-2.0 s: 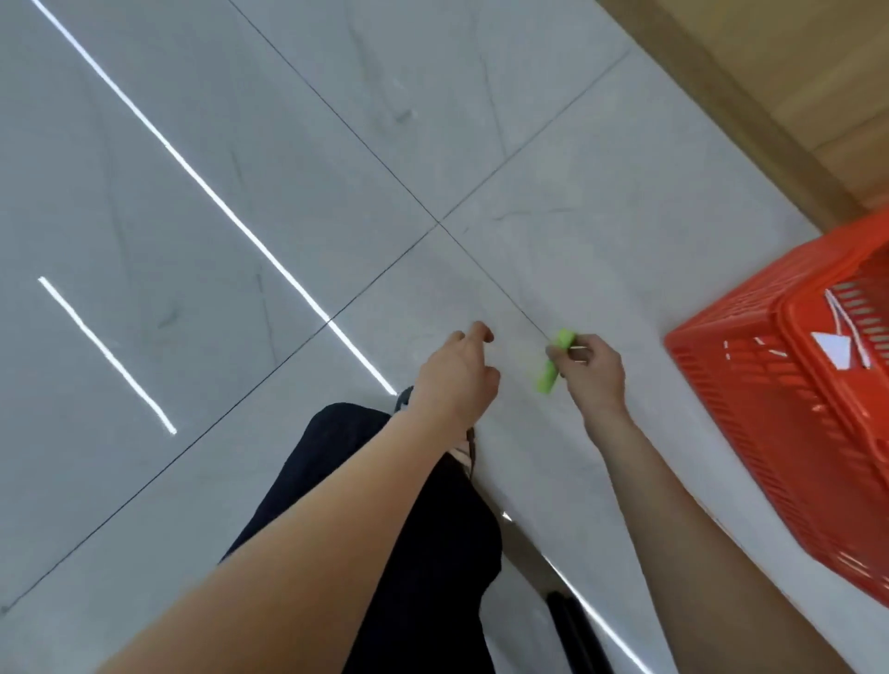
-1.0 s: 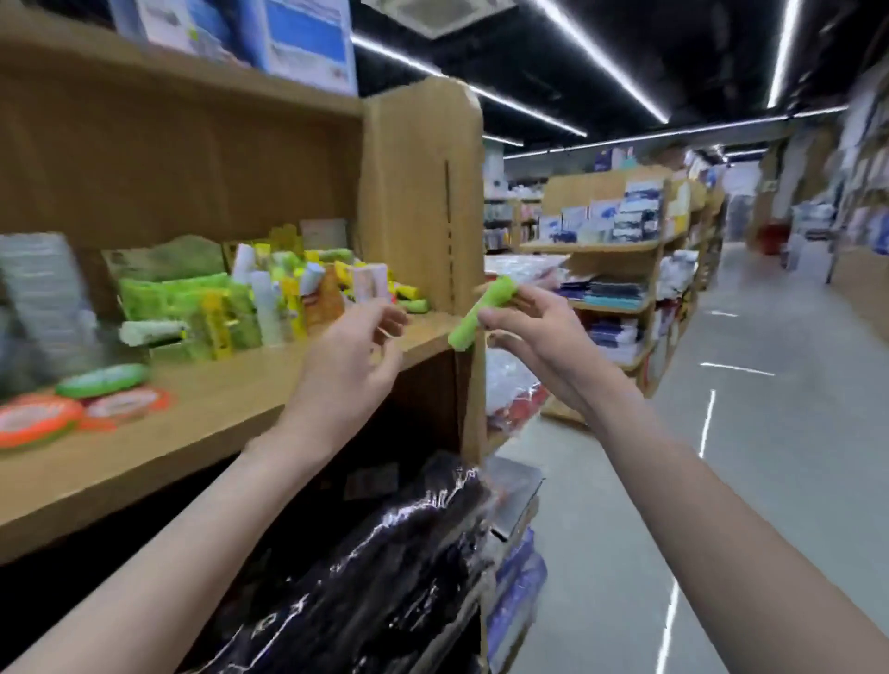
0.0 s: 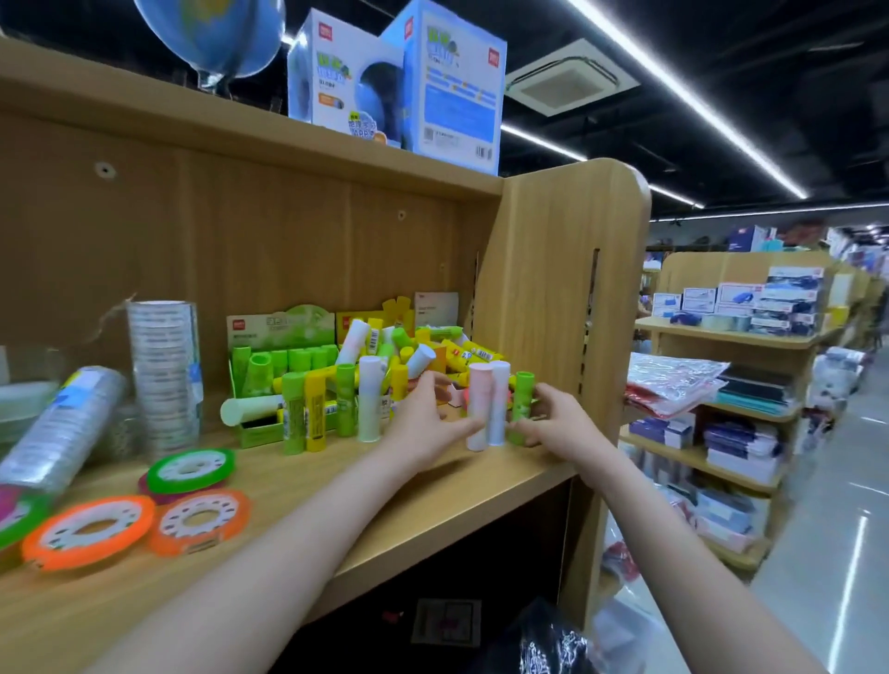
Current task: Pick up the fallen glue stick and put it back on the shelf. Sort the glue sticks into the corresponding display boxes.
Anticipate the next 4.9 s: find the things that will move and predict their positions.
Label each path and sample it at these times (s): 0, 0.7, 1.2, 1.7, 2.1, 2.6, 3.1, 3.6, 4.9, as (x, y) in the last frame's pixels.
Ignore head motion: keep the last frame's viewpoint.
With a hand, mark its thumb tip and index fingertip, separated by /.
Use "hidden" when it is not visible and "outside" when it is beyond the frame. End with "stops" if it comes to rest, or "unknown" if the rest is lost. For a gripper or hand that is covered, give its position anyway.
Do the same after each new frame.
green glue stick: (521, 407) (449, 410) (436, 401) stops
pastel pink glue stick: (478, 406) (398, 421) (387, 411) stops
white glue stick: (497, 403) (430, 404) (414, 393) stops
stack of pink and yellow-green tape rolls: (482, 399) (482, 399) (484, 405) (485, 442) (301, 444) (127, 468) (110, 466) stops
green glue stick: (515, 406) (515, 406) (515, 406) (515, 406) (515, 406) (515, 406) (515, 406) (515, 406) (470, 415)
left hand: (493, 421)/(461, 386) (417, 425)/(399, 406) (402, 441)/(386, 423) (381, 460)/(371, 429) (163, 536)/(173, 499) outside/(27, 568) (7, 556)/(39, 535) (328, 401)/(327, 363) (419, 404)/(406, 359)
right hand: (506, 427)/(505, 404) (417, 438)/(426, 401) (478, 392)/(487, 367) (462, 465)/(483, 442) (253, 481)/(280, 450) (155, 458)/(150, 445) (269, 432)/(242, 420) (504, 403)/(495, 380) (459, 381)/(470, 363)

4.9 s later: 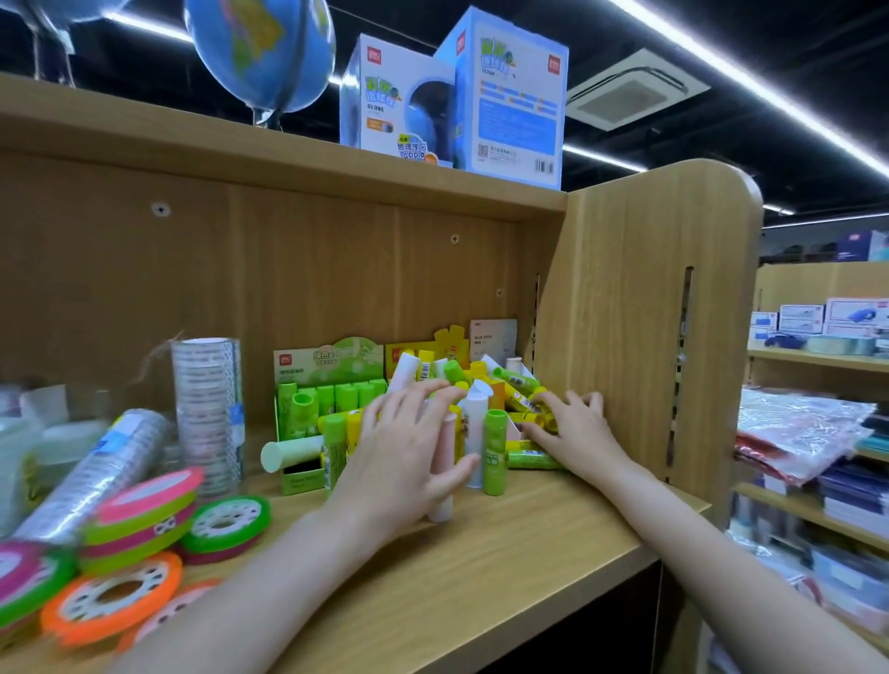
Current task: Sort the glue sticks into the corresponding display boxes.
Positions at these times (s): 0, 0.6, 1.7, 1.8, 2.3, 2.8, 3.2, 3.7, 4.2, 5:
green glue stick: (535, 460) (537, 467) (537, 499) (530, 496) (524, 503) (519, 503) (523, 503) (529, 499) (532, 506) (526, 506)
yellow glue stick: (522, 446) (522, 446) (559, 483) (540, 478) (537, 484) (537, 484) (537, 484) (537, 484) (537, 484) hidden
yellow glue stick: hidden hidden (529, 407) (529, 407) (529, 407) (525, 400) (571, 467) (560, 487) stops
green glue stick: hidden hidden (552, 405) (552, 405) (544, 405) (547, 396) (586, 452) (576, 464) stops
yellow glue stick: hidden hidden (581, 424) (581, 424) (581, 424) (581, 424) (581, 424) (544, 419) (594, 456) (595, 459)
left hand: (476, 456)/(461, 399) (472, 464)/(453, 405) (544, 517)/(553, 460) (538, 515)/(548, 465) (541, 517)/(554, 469) (533, 516)/(549, 475) (535, 508)/(549, 463) (548, 506)/(559, 460) (542, 517)/(558, 465) (536, 513)/(552, 469)
right hand: (521, 420)/(533, 399) (539, 437)/(539, 427) (542, 506)/(531, 465) (530, 506)/(520, 463) (544, 423)/(536, 388) (527, 416)/(524, 385) (564, 467)/(551, 443) (549, 424)/(533, 407) (554, 458)/(565, 454) (529, 429)/(532, 407)

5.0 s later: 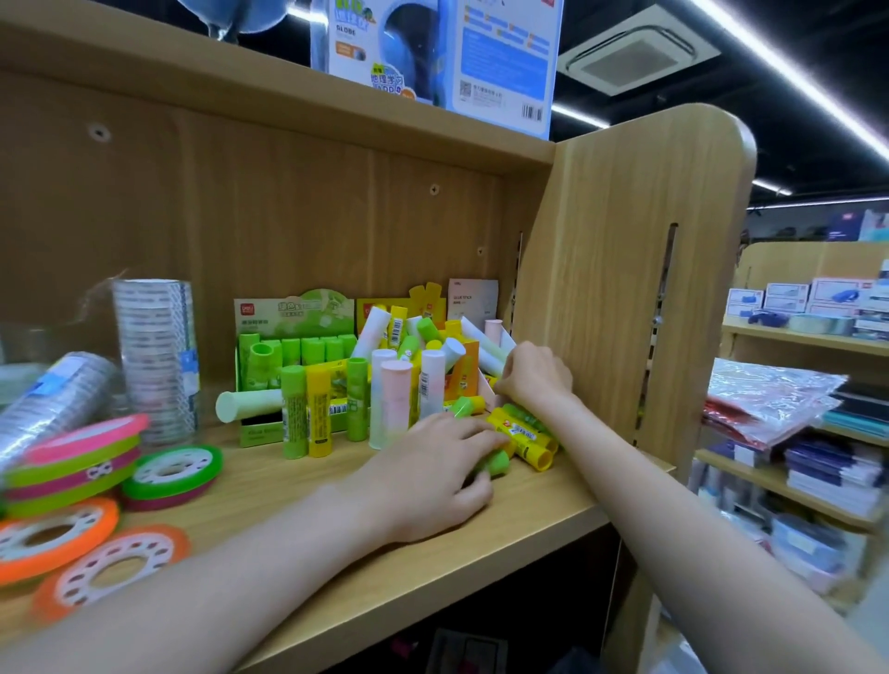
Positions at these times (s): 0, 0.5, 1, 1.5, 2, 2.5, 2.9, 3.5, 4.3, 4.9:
yellow glue stick: (496, 385) (493, 381) (485, 403) stops
pastel green glue stick: (507, 343) (507, 343) (477, 339) (512, 352) (523, 320) (524, 350) stops
pastel green glue stick: (482, 339) (482, 339) (482, 339) (482, 339) (482, 339) (482, 339) (482, 339) (482, 339) (530, 317) (521, 377)
left hand: (497, 470)/(518, 429) (500, 460)/(518, 422) (494, 459)/(512, 418) (492, 458)/(514, 414) (492, 461)/(510, 417) (491, 459)/(510, 416) (493, 459)/(513, 416) (492, 455)/(514, 412) stops
right hand: (502, 391)/(507, 370) (521, 369)/(526, 369) (486, 368)/(482, 343) (519, 358)/(517, 331) (528, 330)/(533, 310) (529, 340)/(530, 328) (543, 338)/(540, 330) (494, 324)/(479, 299) (515, 321)/(527, 304) (523, 390)/(532, 373)

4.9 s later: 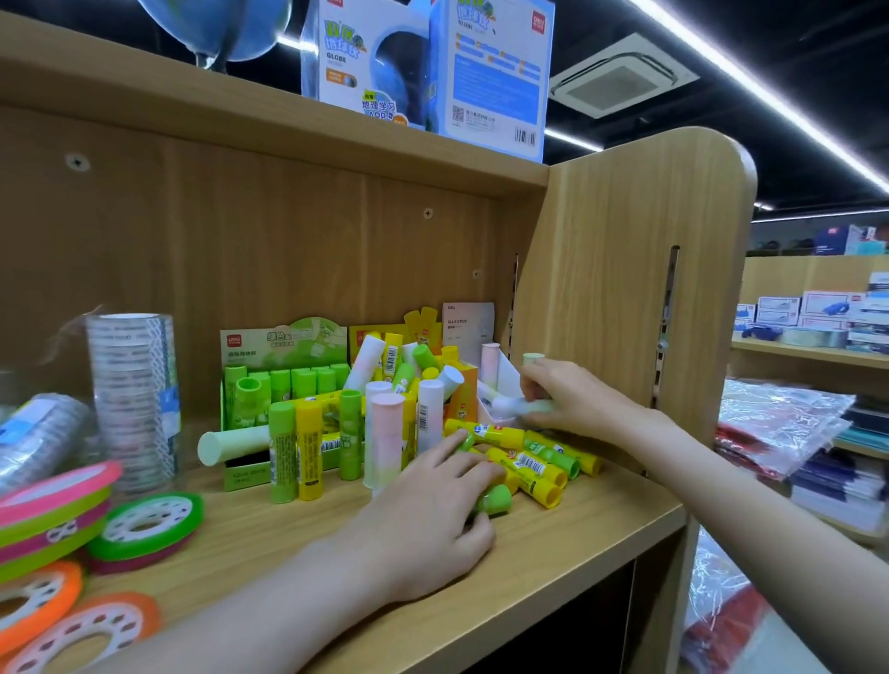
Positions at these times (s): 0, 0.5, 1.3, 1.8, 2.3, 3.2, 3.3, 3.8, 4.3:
pastel green glue stick: (524, 407) (568, 440) stops
pastel pink glue stick: (489, 396) (489, 396) (494, 376) (498, 377) (491, 376) (502, 377) (500, 375) (499, 378) (496, 383)
right hand: (524, 418)/(534, 400) (553, 408)/(558, 413) (491, 382)/(494, 362) (499, 353)/(496, 342) (487, 371)/(485, 351) (507, 374)/(492, 355) (502, 371)/(487, 348) (515, 336)/(507, 341) (520, 343)/(494, 319)

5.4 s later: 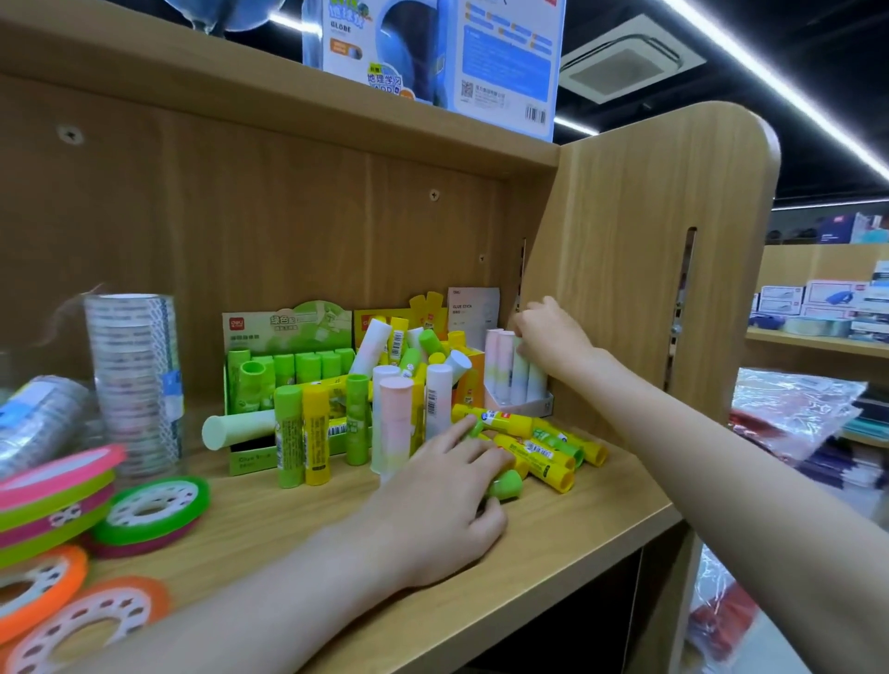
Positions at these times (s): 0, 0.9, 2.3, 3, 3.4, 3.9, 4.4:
yellow glue stick: (495, 420) (495, 420) (495, 420) (495, 420) (495, 420) (493, 417) (571, 436)
pale blue glue stick: (456, 366) (459, 334) (488, 357) (489, 365) stops
right hand: (527, 331)/(520, 326) (477, 317)/(471, 306) (481, 328)/(486, 330) (500, 334)/(485, 334) (547, 343)/(513, 343) (518, 422)/(510, 405) (587, 416)/(601, 418)

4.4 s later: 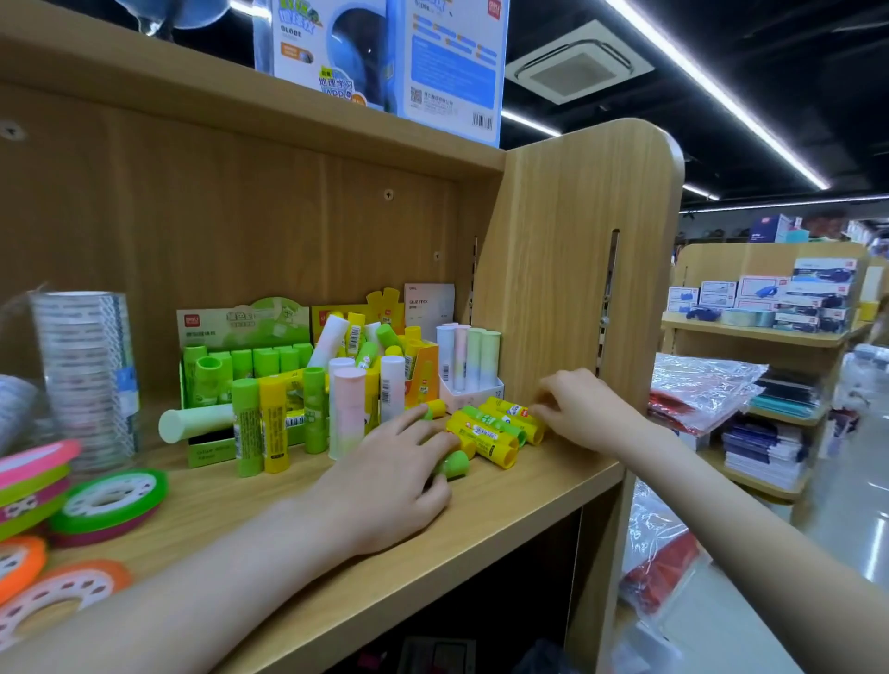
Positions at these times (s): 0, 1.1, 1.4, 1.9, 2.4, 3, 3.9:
pastel pink glue stick: (350, 413) (350, 413) (350, 413) (350, 413) (350, 413) (350, 413) (489, 356)
white glue stick: (393, 392) (503, 364) (476, 353) (457, 362) stops
green glue stick: (450, 466) (451, 465) (451, 464) (451, 464) (452, 465) (412, 485) (434, 482)
left hand: (454, 468)/(472, 423) (448, 477)/(445, 463) (455, 468)/(453, 452) (454, 467)/(461, 438) (454, 464)/(454, 440) (336, 524)/(342, 503) (438, 487)/(436, 445)
right hand: (531, 401)/(543, 402) (489, 355)/(495, 348) (467, 352)/(468, 334) (465, 331)/(461, 325) (503, 332)/(472, 324) (391, 425)/(370, 361) (492, 338)/(500, 327)

